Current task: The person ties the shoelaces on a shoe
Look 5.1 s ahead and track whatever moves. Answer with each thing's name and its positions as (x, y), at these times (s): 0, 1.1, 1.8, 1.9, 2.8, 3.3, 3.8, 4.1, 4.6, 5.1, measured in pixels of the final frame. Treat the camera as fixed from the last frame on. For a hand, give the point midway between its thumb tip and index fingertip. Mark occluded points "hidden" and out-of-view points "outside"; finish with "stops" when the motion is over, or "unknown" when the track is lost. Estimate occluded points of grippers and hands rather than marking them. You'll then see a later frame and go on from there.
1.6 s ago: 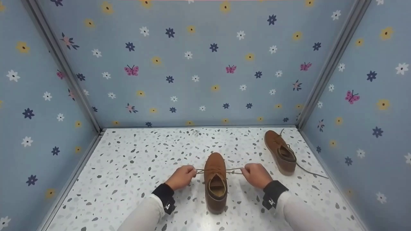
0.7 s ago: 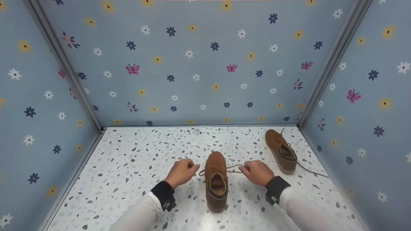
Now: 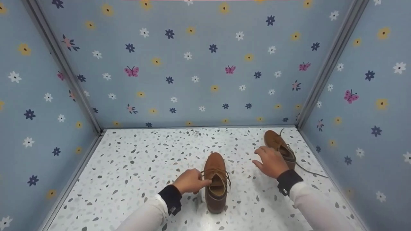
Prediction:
brown lace-up shoe: (216, 182) (215, 182) (202, 164) (199, 162) (185, 146) stops
brown lace-up shoe: (280, 151) (279, 151) (279, 152) (279, 152) (273, 153) (254, 156) (240, 162) (236, 163) (229, 172) (224, 179)
left hand: (201, 181) (202, 184) (189, 168) (187, 165) (175, 147) (173, 145) (179, 149) (180, 148) (177, 146) (183, 155)
right hand: (250, 155) (278, 155) (278, 157) (278, 157) (272, 158) (254, 162) (239, 167) (233, 170) (222, 181) (216, 194)

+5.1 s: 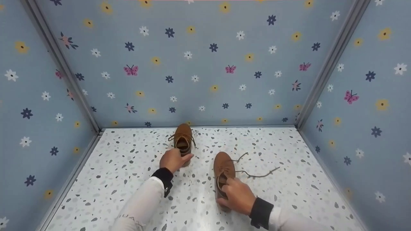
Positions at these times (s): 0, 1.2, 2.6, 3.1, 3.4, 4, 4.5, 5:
left hand: (183, 155) (212, 168) (209, 160) (206, 156) (203, 155) (195, 155) (199, 152) (206, 148)
right hand: (216, 194) (226, 176) (229, 172) (229, 174) (231, 172) (235, 161) (244, 150) (243, 144)

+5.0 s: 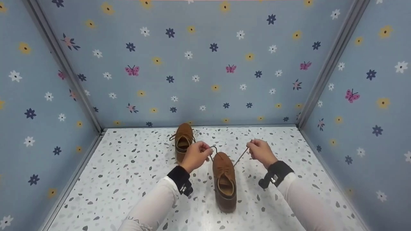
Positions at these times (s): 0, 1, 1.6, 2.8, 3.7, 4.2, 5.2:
left hand: (206, 148) (218, 153) (221, 159) stops
right hand: (243, 143) (238, 142) (227, 137) (235, 150) (224, 160) (222, 162) (234, 179)

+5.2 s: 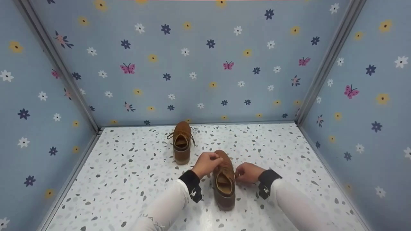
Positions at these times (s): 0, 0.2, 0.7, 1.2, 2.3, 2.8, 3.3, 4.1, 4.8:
right hand: (233, 177) (233, 177) (236, 166) (234, 157) (227, 158) (225, 166) (224, 175) (225, 169) (229, 150)

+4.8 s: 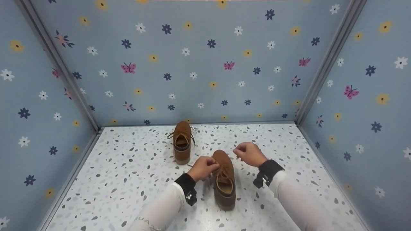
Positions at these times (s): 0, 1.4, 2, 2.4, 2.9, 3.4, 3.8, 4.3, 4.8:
left hand: (214, 164) (214, 164) (214, 165) (214, 165) (214, 164) (215, 163) (214, 160) (214, 153) (213, 150)
right hand: (229, 150) (220, 164) (221, 159) (224, 151) (227, 143) (228, 148) (231, 140) (226, 145) (229, 144)

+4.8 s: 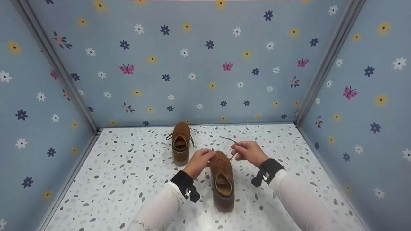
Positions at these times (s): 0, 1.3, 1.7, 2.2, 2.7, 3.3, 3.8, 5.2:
left hand: (211, 151) (208, 145) (208, 147) (207, 148) (205, 150) (202, 153) (198, 155) (198, 159)
right hand: (228, 145) (229, 145) (230, 144) (229, 144) (228, 145) (236, 147) (237, 150) (235, 154)

